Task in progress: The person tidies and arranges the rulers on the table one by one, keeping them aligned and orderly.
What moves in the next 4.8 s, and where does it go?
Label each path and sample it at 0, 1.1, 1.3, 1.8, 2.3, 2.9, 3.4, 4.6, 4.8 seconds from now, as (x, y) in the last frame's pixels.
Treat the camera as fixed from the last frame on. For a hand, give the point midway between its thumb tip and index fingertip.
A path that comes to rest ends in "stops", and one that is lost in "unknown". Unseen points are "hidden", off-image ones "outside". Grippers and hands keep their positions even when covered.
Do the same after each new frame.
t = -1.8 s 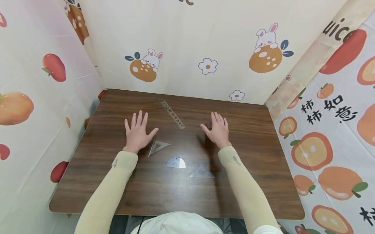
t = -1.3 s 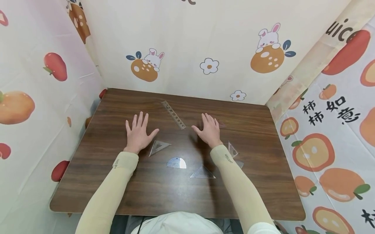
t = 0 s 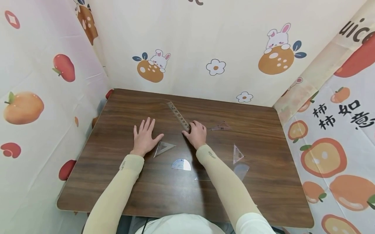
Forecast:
clear straight stencil ruler: (179, 116) (177, 119) (175, 121) (173, 127) (173, 131) (173, 132) (175, 125) (184, 128) (185, 129)
right hand: (186, 128) (188, 129) (189, 130) (190, 132) (190, 133) (190, 133) (194, 125) (200, 115) (200, 114)

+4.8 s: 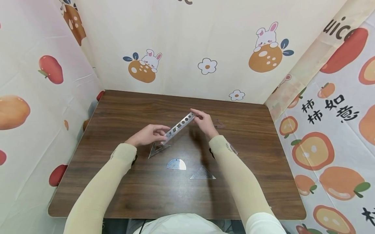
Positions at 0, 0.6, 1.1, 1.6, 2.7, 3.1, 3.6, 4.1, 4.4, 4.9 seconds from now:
clear straight stencil ruler: (178, 128) (177, 125) (174, 120) (166, 120) (130, 131) (122, 136) (117, 138) (114, 140) stops
left hand: (167, 135) (170, 133) (169, 129) (162, 130) (126, 140) (118, 145) (112, 147) (109, 149) stops
right hand: (193, 113) (188, 111) (180, 113) (171, 114) (133, 128) (126, 132) (120, 135) (117, 138) stops

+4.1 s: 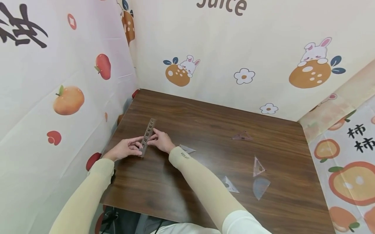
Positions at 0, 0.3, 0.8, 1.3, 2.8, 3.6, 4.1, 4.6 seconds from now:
left hand: (142, 145) (141, 146) (141, 145) (140, 145) (141, 138) (153, 131) (161, 131) (169, 134)
right hand: (149, 135) (148, 136) (148, 137) (147, 137) (157, 135) (170, 126) (177, 127) (185, 130)

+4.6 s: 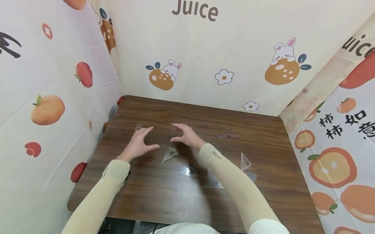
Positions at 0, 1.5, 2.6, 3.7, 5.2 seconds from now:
clear grayish set square: (171, 153) (171, 153) (171, 153) (157, 149) (145, 157)
left hand: (155, 137) (166, 155) (167, 158) (153, 151) (140, 158)
right hand: (171, 132) (179, 150) (175, 154) (162, 152) (149, 160)

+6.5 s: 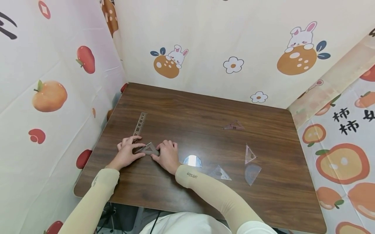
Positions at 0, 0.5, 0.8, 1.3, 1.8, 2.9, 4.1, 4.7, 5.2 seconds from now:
left hand: (144, 151) (144, 150) (144, 150) (144, 150) (145, 150) (153, 146) (183, 147) (201, 157) (213, 166)
right hand: (153, 154) (154, 153) (154, 153) (153, 153) (154, 153) (162, 145) (200, 137) (217, 145) (228, 154)

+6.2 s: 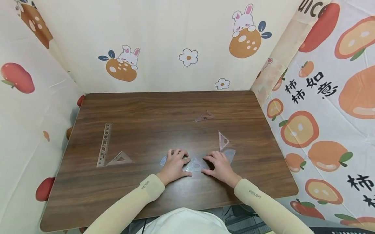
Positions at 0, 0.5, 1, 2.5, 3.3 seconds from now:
clear bluish set square: (196, 166) (196, 165) (196, 164) (174, 144) (153, 146)
left hand: (192, 169) (192, 168) (192, 167) (170, 148) (148, 149)
right hand: (203, 166) (202, 167) (201, 166) (180, 147) (157, 149)

